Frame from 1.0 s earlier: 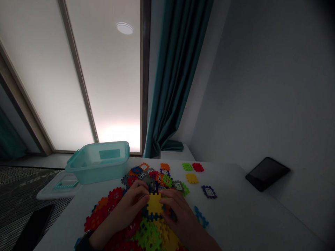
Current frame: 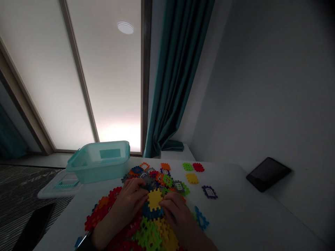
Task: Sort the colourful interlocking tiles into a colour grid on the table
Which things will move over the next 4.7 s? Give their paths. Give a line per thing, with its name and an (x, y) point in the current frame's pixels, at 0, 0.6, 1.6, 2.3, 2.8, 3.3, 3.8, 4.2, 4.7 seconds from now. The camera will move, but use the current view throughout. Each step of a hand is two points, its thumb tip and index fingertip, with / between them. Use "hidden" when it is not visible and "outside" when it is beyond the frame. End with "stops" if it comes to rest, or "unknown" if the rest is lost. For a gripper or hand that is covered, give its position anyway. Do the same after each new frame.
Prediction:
yellow solid square tile: (154, 200) (155, 202) (159, 204) (158, 197) (160, 199) (169, 189) (192, 175) stops
left hand: (145, 194)/(147, 196) (146, 196)/(149, 199) (155, 211)/(154, 206) (154, 209)/(154, 192) (155, 210)/(154, 194) (151, 204)/(155, 192) (152, 205)/(156, 199) stops
right hand: (165, 208)/(159, 209) (167, 208)/(162, 207) (170, 206)/(165, 208) (168, 208)/(164, 205) (166, 208)/(164, 204) (176, 196)/(171, 192) (195, 179)/(192, 176) (197, 181)/(193, 177) (196, 182)/(192, 178)

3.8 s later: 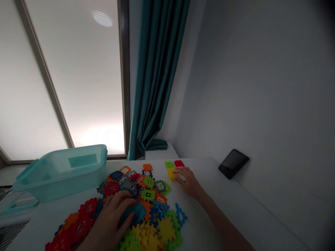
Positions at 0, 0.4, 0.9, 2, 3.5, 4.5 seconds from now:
grey tile with white window: (160, 186) (160, 186) (160, 186) (160, 186) (161, 186) (148, 192)
left hand: (130, 212)/(135, 204) (129, 215)/(134, 207) (129, 214)/(134, 207) (129, 213)/(134, 207) (165, 190)/(160, 182) (148, 200)/(151, 182)
right hand: (175, 177)/(173, 174) (177, 178)/(174, 175) (177, 180)/(173, 176) (177, 180)/(174, 176) (178, 185)/(173, 184) (163, 195)/(158, 195)

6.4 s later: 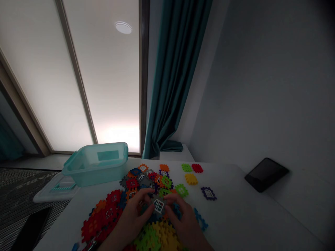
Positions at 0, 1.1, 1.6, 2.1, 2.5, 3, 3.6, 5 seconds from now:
grey tile with white window: (159, 206) (155, 210) (160, 203) (164, 208) (162, 210) (160, 208) (162, 206) (195, 196)
left hand: (151, 204)/(154, 195) (153, 200)/(151, 203) (150, 215)/(155, 202) (155, 211)/(154, 215) (156, 211)/(157, 208) (156, 212)/(158, 212) (159, 218)/(158, 205) (197, 221)/(197, 209)
right hand: (166, 207)/(164, 201) (166, 216)/(161, 218) (171, 211)/(164, 207) (170, 201)/(168, 205) (167, 201)/(165, 205) (169, 210)/(163, 212) (168, 214)/(162, 206) (203, 204)/(198, 196)

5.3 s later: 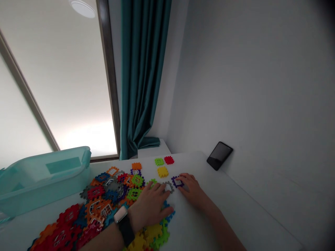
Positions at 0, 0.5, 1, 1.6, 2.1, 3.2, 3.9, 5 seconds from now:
lime green four-pane window tile: (152, 182) (152, 182) (152, 182) (152, 182) (152, 182) (153, 180) (128, 203) (122, 203)
left hand: (173, 210)/(172, 195) (175, 209)/(172, 193) (174, 208)/(172, 194) (168, 204)/(167, 191) (145, 205)/(149, 191) (127, 207)/(134, 199) (123, 216)/(124, 195) (118, 215)/(117, 203)
right hand: (180, 187)/(175, 182) (181, 188)/(177, 185) (181, 189)/(177, 186) (181, 188)/(177, 181) (170, 193)/(163, 189) (159, 188)/(153, 183) (137, 215)/(124, 205) (136, 205)/(128, 208)

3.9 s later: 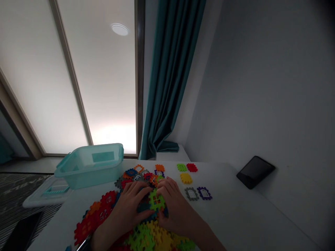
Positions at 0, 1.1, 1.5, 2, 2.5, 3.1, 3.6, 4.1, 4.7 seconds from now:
lime green four-pane window tile: (157, 200) (152, 199) (151, 198) (149, 203) (155, 196) (149, 197) (149, 200) (153, 204) (153, 208)
left hand: (151, 211)/(153, 192) (149, 208)/(148, 198) (143, 194)/(142, 201) (144, 195)/(141, 204) (146, 207)/(146, 197) (139, 200)/(143, 193) (136, 204)/(142, 195) (144, 205)/(148, 206) (144, 200)/(142, 212)
right hand: (165, 213)/(155, 201) (165, 203)/(159, 205) (161, 204)/(161, 209) (160, 209)/(152, 204) (160, 206)/(156, 199) (162, 207)/(153, 204) (160, 207)/(155, 209) (162, 205)/(159, 206) (158, 198)/(159, 205)

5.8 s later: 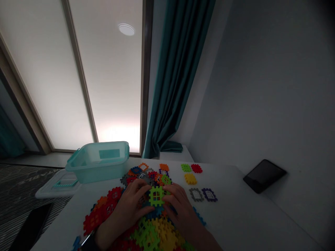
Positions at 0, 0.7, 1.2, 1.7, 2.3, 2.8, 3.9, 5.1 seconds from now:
lime green four-pane window tile: (157, 196) (161, 192) (171, 182) (185, 167) (188, 166) stops
left hand: (152, 205)/(151, 190) (151, 202)/(155, 187) (162, 192)/(166, 180) (179, 173)/(179, 166) (184, 171)/(182, 165) (184, 171)/(182, 165) (184, 172)/(182, 165) (188, 207)/(189, 202)
right hand: (167, 203)/(162, 204) (170, 199)/(166, 199) (180, 189)/(174, 186) (206, 184)/(202, 176) (214, 184)/(209, 176) (215, 184)/(210, 176) (215, 184)/(210, 176) (201, 192)/(195, 189)

